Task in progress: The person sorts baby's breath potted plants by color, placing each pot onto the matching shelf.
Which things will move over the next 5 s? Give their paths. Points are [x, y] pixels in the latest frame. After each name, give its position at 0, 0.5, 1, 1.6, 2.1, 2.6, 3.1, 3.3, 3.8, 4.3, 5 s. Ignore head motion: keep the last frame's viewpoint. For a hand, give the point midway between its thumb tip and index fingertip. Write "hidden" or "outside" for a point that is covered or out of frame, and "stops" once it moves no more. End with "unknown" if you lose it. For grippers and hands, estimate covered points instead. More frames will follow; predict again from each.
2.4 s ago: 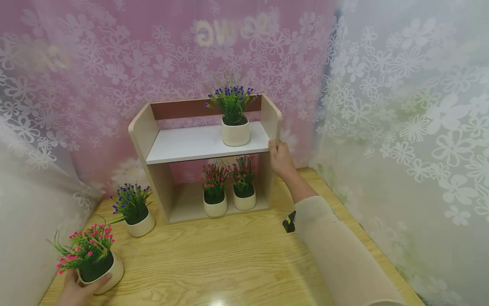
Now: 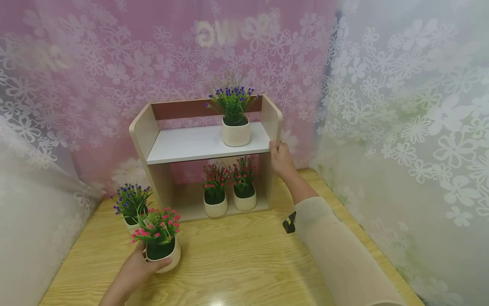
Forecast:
pink baby's breath in a cream pot: [160, 242] [172, 234] [180, 220] [184, 213] [184, 208] [185, 202] [185, 199] stops
left hand: [169, 245] [179, 237] [188, 223] [188, 216] [189, 211] [188, 209] [189, 206] [189, 205] [191, 203] [188, 199] [175, 212]

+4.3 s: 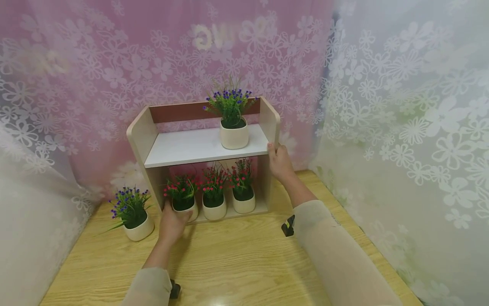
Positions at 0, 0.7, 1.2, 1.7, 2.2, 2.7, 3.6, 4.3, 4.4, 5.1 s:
left hand: [187, 202] [173, 216] [156, 229] [144, 237] [145, 228] [151, 223] [146, 226] [146, 225] [144, 224] [148, 227]

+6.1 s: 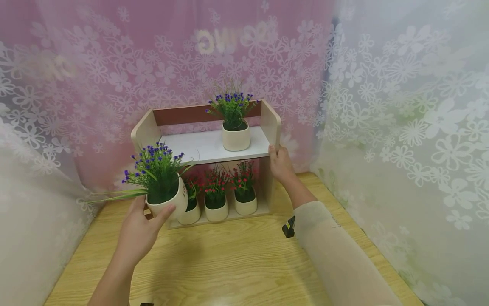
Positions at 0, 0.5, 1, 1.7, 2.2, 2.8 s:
purple baby's breath in a cream pot: [162, 184] [178, 156] [179, 143] [180, 134] [181, 131] [182, 129]
left hand: [170, 196] [186, 171] [181, 152] [181, 143] [183, 140] [186, 139]

